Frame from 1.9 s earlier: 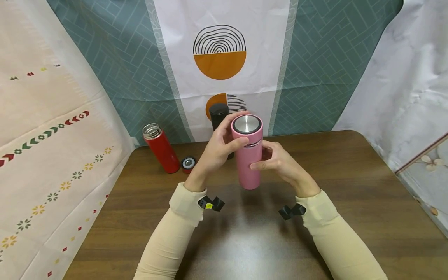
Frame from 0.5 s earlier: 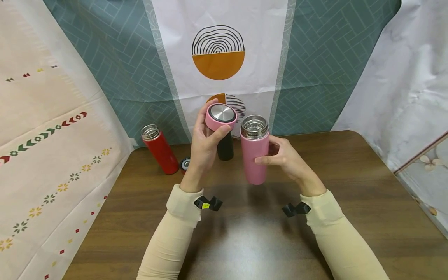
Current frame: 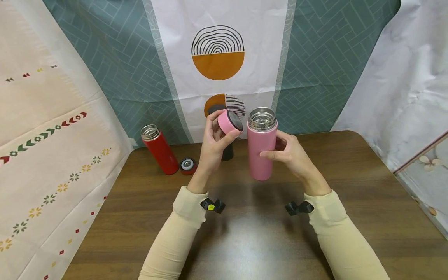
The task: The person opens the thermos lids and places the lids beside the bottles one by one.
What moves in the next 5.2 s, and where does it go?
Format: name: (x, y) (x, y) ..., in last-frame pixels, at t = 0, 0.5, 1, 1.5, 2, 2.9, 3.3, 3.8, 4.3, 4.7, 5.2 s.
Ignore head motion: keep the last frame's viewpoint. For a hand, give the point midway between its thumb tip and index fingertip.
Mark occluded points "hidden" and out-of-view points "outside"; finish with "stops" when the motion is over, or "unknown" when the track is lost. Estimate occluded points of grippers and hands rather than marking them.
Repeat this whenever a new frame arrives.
pink thermos bottle: (262, 148) (271, 139) (284, 130) (298, 128) (308, 128) (319, 131) stops
pink thermos lid: (230, 122) (243, 128) (252, 136) (261, 142) (268, 150) (280, 152) (282, 151) stops
left hand: (229, 120) (241, 127) (250, 135) (264, 140) (275, 148) (286, 151) (288, 152) (291, 152) (291, 150) (287, 140) (270, 133)
right hand: (258, 145) (266, 136) (279, 126) (293, 121) (306, 121) (317, 124) (317, 127) (318, 128) (319, 125) (340, 108) (317, 105)

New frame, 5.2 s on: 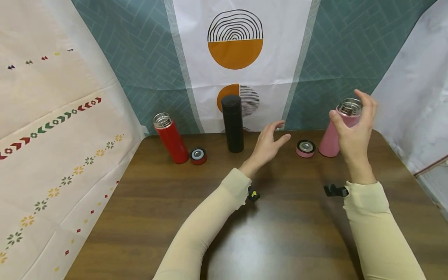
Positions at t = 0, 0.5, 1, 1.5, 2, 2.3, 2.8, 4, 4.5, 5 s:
left hand: (285, 128) (259, 123) (246, 121) (229, 119) (221, 117) (220, 116) (224, 116) (232, 119) stops
right hand: (340, 100) (307, 111) (294, 115) (287, 116) (274, 118) (269, 117) (263, 113) (249, 108) stops

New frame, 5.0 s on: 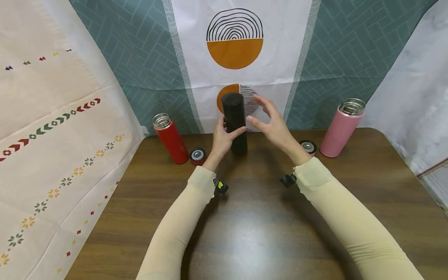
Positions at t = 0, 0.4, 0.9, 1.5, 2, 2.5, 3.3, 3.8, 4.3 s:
black thermos bottle: (237, 132) (244, 137) (252, 146) (257, 160) (257, 162) (256, 165) (256, 161) (257, 164) (260, 169)
black thermos lid: (233, 102) (244, 107) (255, 115) (260, 126) (260, 130) (259, 132) (259, 130) (260, 133) (263, 135)
left hand: (236, 120) (245, 127) (255, 135) (260, 149) (259, 154) (259, 158) (260, 153) (262, 156) (263, 163)
right hand: (249, 107) (250, 110) (254, 112) (254, 124) (254, 129) (253, 133) (252, 129) (251, 134) (254, 137)

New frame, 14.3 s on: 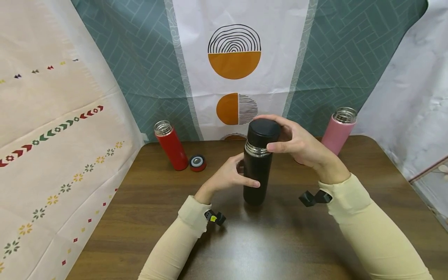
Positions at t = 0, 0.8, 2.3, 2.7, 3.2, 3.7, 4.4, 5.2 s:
black thermos bottle: (256, 174) (250, 163) (242, 159) (227, 156) (195, 156) (171, 162) (155, 169) (156, 168)
black thermos lid: (264, 132) (272, 126) (273, 136) (265, 139) (243, 151) (216, 169) (192, 185) (188, 186)
left hand: (259, 169) (252, 159) (243, 157) (228, 153) (196, 154) (173, 158) (157, 163) (156, 162)
right hand: (259, 133) (268, 125) (275, 135) (267, 140) (243, 152) (213, 168) (189, 184) (184, 186)

